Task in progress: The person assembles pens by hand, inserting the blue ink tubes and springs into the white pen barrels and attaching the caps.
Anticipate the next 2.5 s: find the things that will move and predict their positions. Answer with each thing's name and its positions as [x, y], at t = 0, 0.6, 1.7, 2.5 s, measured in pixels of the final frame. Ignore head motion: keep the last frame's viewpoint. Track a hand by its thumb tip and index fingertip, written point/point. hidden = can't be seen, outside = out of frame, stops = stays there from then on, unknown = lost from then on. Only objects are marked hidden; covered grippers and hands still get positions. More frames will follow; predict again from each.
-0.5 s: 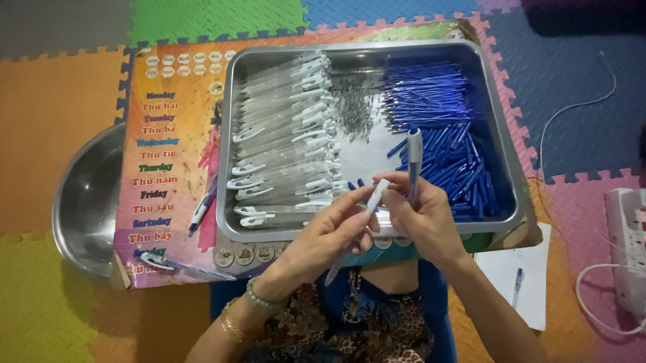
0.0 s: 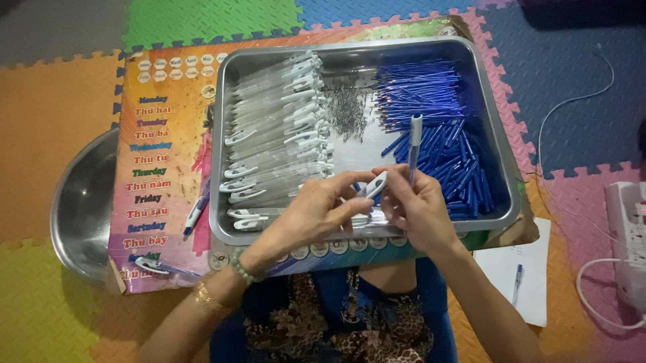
white and blue assembled pen: [414, 151] [400, 153] [511, 76] [458, 72]
white pen barrel with clip: [369, 192] [368, 177] [344, 144] [351, 138]
left hand: [372, 202]/[375, 174] [347, 180]/[350, 184] [340, 157]/[360, 131] [347, 147]/[360, 128]
right hand: [391, 173]/[374, 174] [380, 165]/[365, 167] [472, 90]/[462, 95] [431, 89]/[419, 94]

